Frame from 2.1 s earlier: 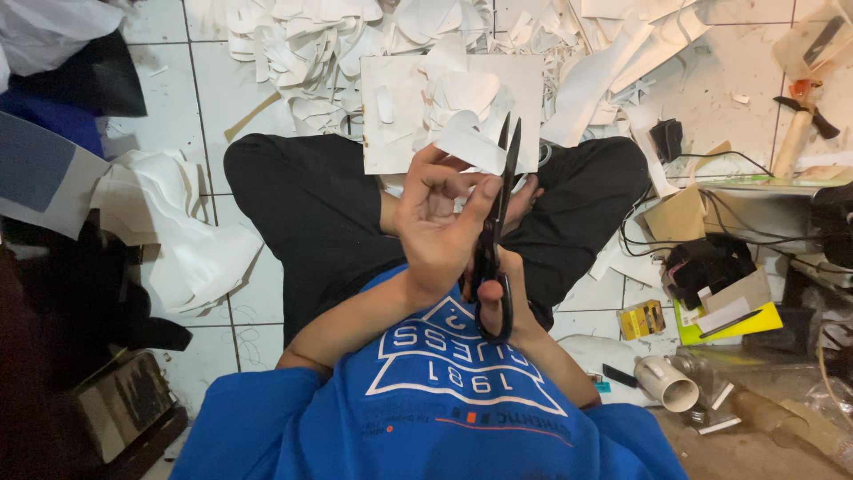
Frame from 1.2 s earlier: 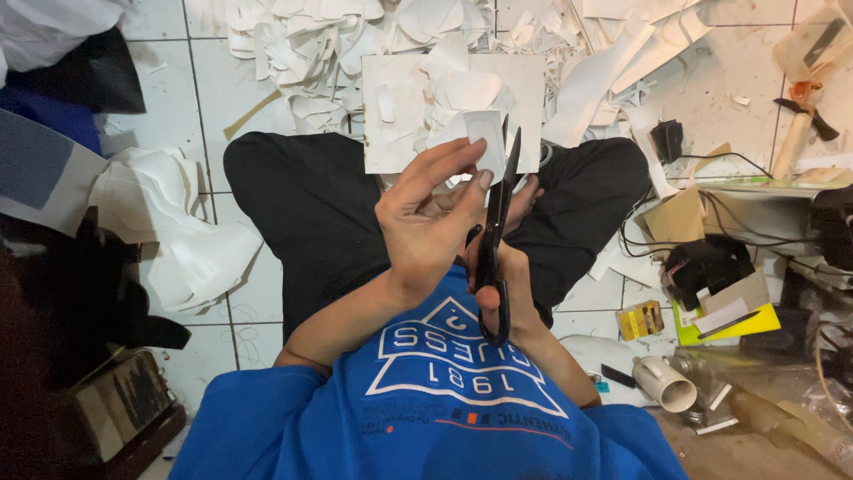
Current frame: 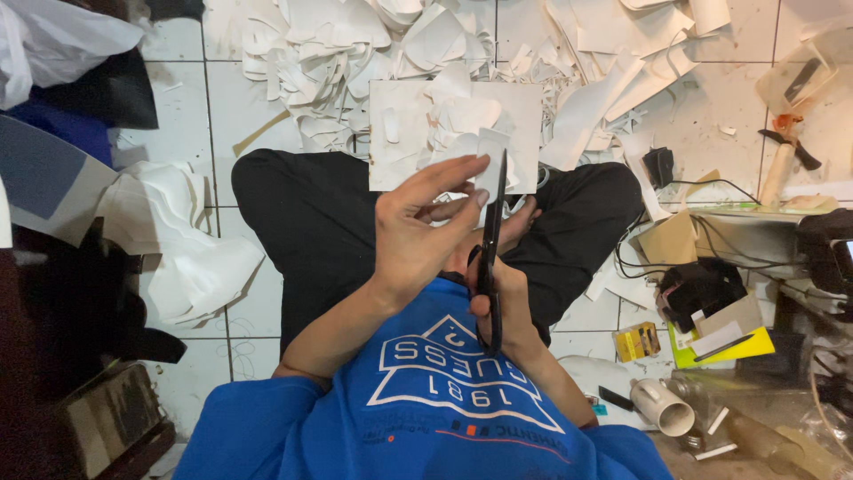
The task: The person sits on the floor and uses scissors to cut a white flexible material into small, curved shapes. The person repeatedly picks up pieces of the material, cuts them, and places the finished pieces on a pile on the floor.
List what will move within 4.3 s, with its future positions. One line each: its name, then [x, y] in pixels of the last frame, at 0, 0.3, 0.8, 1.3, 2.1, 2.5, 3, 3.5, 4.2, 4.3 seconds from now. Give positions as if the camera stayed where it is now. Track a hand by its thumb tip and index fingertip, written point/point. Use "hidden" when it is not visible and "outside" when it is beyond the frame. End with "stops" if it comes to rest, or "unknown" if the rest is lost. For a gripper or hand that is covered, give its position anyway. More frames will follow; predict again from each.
small white material strip: [492, 160] [499, 177] [499, 180] [489, 193] [472, 184] [467, 195] [464, 193] [459, 199] [462, 184] [462, 184]
left hand: [488, 195]/[481, 161] [492, 209]/[487, 176] [487, 211]/[484, 175] [470, 213]/[482, 178] [452, 181]/[474, 148] [482, 195]/[480, 193] [475, 189]/[472, 192] [472, 197]/[468, 194] [474, 180]/[462, 188] [473, 181]/[461, 188]
right hand: [476, 312]/[468, 287] [485, 310]/[472, 278] [484, 309]/[475, 280] [490, 313]/[474, 277] [489, 315]/[469, 294] [504, 322]/[465, 290] [502, 326]/[464, 305] [512, 324]/[461, 302] [504, 333]/[475, 303] [504, 333]/[476, 306]

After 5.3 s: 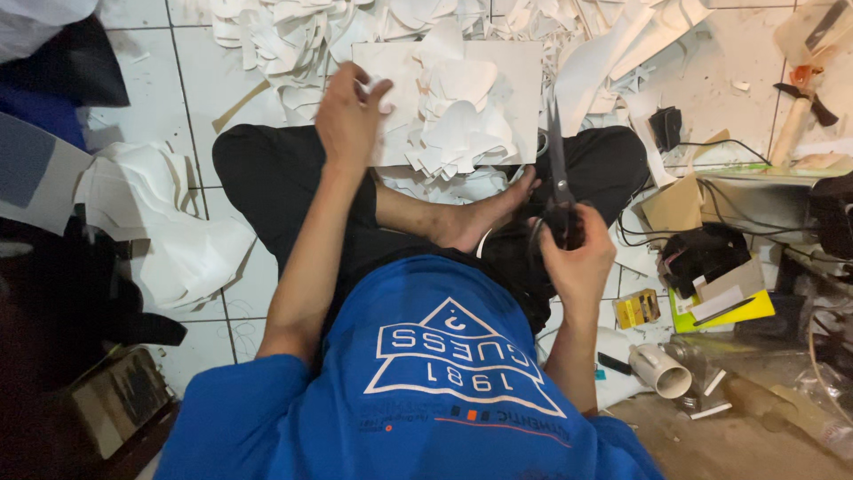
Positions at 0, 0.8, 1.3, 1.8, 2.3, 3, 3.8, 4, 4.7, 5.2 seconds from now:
black scissors: [560, 195] [556, 211] [481, 239] [488, 237] [492, 230] [492, 237] [501, 236] [501, 233] [507, 230] [508, 233]
rounded white material piece: hidden [431, 84] [434, 72] [485, 102] [504, 124] [505, 132] [511, 160] [510, 158] [511, 175] [508, 182]
left hand: [390, 81]/[367, 86] [415, 59]/[416, 25] [412, 85]/[411, 66] [475, 151]/[464, 102] [486, 165]/[484, 122] [489, 167]/[487, 120] [497, 191]/[497, 146] [498, 188]/[498, 143] [504, 208]/[503, 161] [505, 215]/[506, 162]
right hand: [536, 222]/[560, 213] [551, 230]/[553, 226] [475, 278]/[470, 250] [490, 300]/[469, 248] [488, 300]/[472, 251] [479, 301]/[472, 271] [488, 296]/[477, 269] [488, 297]/[477, 269] [497, 291]/[480, 261] [499, 294]/[483, 261]

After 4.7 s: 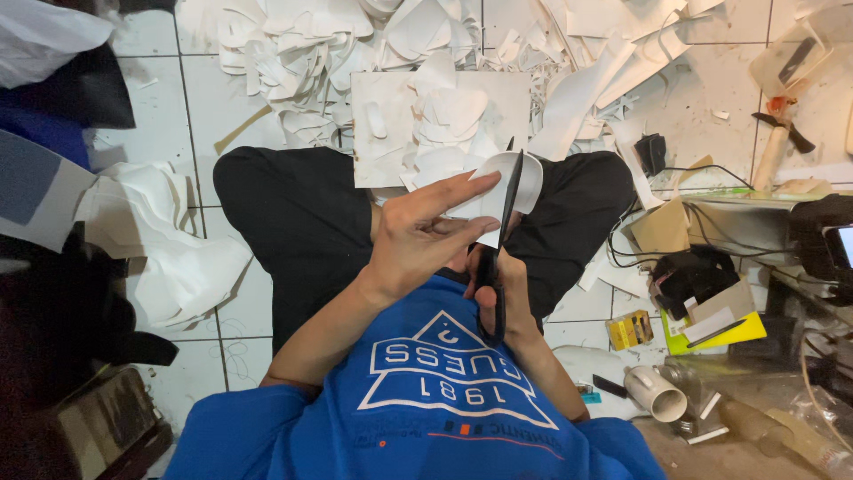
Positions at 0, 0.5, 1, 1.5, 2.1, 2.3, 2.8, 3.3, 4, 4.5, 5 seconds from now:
rounded white material piece: [496, 193] [494, 199] [491, 208] [474, 190] [453, 168] [451, 167] [447, 162] [460, 141] [480, 143] [490, 143] [492, 141]
left hand: [490, 224]/[489, 179] [492, 231]/[491, 181] [484, 234]/[489, 183] [454, 204]/[450, 157] [439, 174]/[436, 136] [440, 170]/[433, 131] [435, 160]/[426, 121] [497, 184]/[473, 174] [477, 186]/[457, 155] [478, 182]/[465, 144] [477, 181]/[468, 143]
right hand: [486, 305]/[471, 277] [487, 308]/[473, 277] [497, 313]/[473, 276] [504, 313]/[475, 294] [496, 318]/[468, 290] [496, 318]/[468, 291] [493, 320]/[471, 300] [488, 311]/[461, 296] [479, 319]/[460, 287] [473, 318]/[461, 292] [469, 313]/[460, 296]

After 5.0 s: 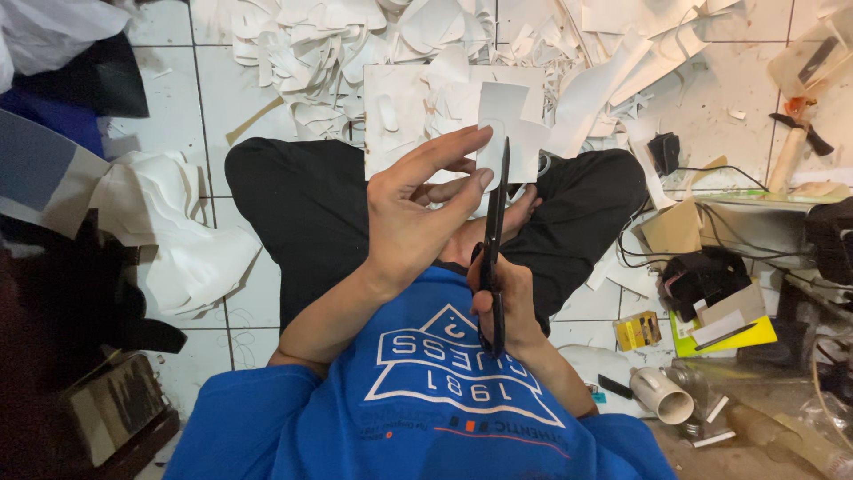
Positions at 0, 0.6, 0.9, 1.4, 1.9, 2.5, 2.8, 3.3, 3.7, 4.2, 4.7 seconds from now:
black scissors: [492, 243] [497, 240] [496, 241] [503, 235] [501, 238] [498, 238] [498, 238] [496, 239] [496, 240] [506, 251] [513, 263]
rounded white material piece: [507, 133] [512, 152] [512, 153] [517, 177] [511, 188] [492, 181] [476, 181] [470, 190] [467, 188] [478, 183] [372, 154]
left hand: [491, 173]/[483, 134] [493, 193]/[492, 156] [488, 188]/[488, 151] [494, 196]/[495, 145] [502, 187]/[496, 184] [490, 172]/[487, 173] [488, 169]/[487, 172] [490, 185]/[487, 180] [480, 187]/[480, 182] [480, 182]/[474, 184] [387, 165]/[383, 158]
right hand: [478, 307]/[469, 290] [484, 304]/[473, 283] [482, 304]/[470, 285] [494, 305]/[475, 273] [498, 316]/[470, 269] [498, 317]/[471, 283] [497, 316]/[469, 292] [506, 321]/[463, 289] [508, 314]/[468, 287] [518, 329]/[486, 303] [511, 299]/[498, 297]

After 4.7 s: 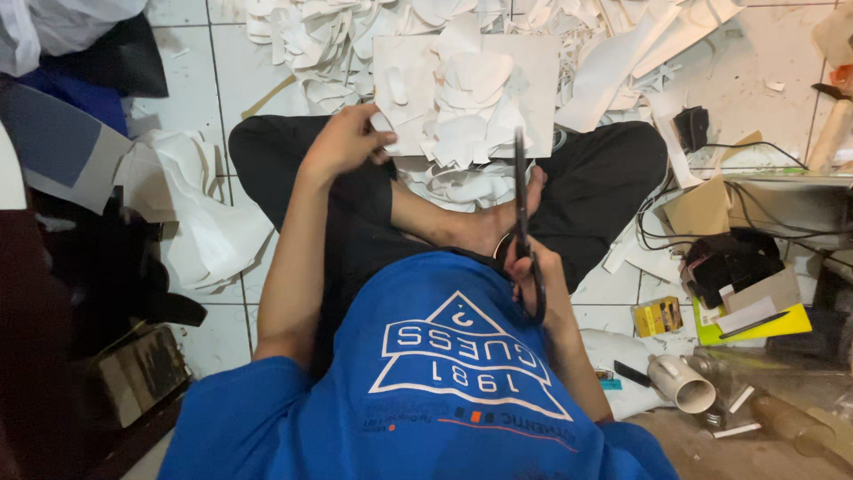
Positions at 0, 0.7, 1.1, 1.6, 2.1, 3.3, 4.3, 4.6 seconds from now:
black scissors: [522, 235] [567, 199] [579, 196] [601, 205] [540, 167] [510, 207] [550, 152] [533, 167]
rounded white material piece: [381, 124] [385, 72] [397, 78] stops
curved white material offcut: hidden hidden hidden [478, 212] [472, 207] [468, 94] [467, 119] [456, 88]
left hand: [398, 137]/[393, 131] [392, 74]/[368, 79] [470, 203]/[466, 179] [458, 225]/[464, 217] [480, 204]/[473, 214] [491, 101]/[484, 82] [471, 112]/[465, 98] [449, 77]/[450, 62]
right hand: [519, 270]/[507, 271] [543, 220]/[554, 231] [546, 217]/[567, 225] [572, 220]/[582, 229] [492, 217]/[517, 191] [491, 240]/[487, 214] [517, 183]/[543, 168] [517, 197]/[512, 175]

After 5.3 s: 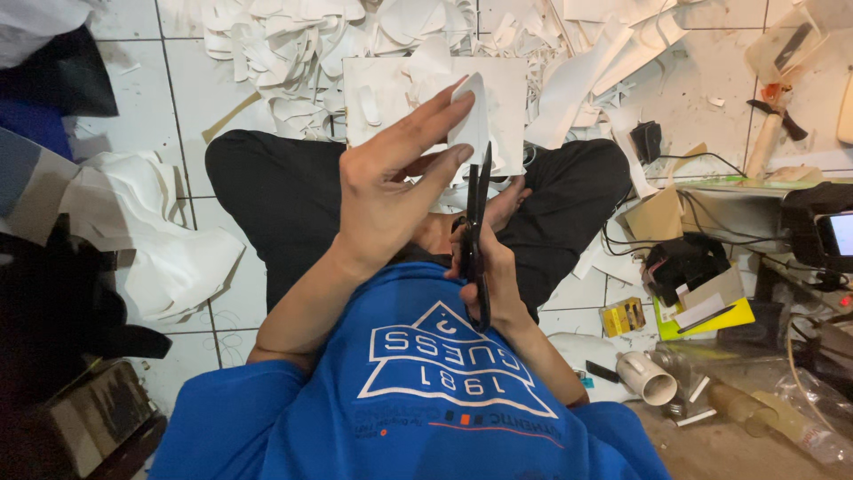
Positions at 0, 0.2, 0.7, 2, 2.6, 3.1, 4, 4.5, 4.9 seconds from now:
black scissors: [475, 229] [480, 229] [483, 232] [484, 238] [485, 236] [489, 234] [495, 230] stops
curved white material offcut: [468, 117] [475, 130] [480, 142] [481, 141] [482, 143] [487, 151] [494, 173] [490, 199] [486, 196]
left hand: [465, 154]/[464, 105] [471, 168]/[470, 119] [477, 175]/[475, 127] [476, 173]/[475, 124] [481, 176]/[477, 125] [482, 187]/[481, 137] [490, 196]/[488, 147] [501, 179]/[492, 187] [492, 179]/[491, 184]
right hand: [472, 296]/[452, 237] [478, 301]/[460, 254] [480, 299]/[462, 260] [482, 302]/[464, 269] [482, 298]/[469, 274] [486, 297]/[468, 270] [482, 292]/[470, 269] [492, 299]/[465, 255] [495, 307]/[469, 271]

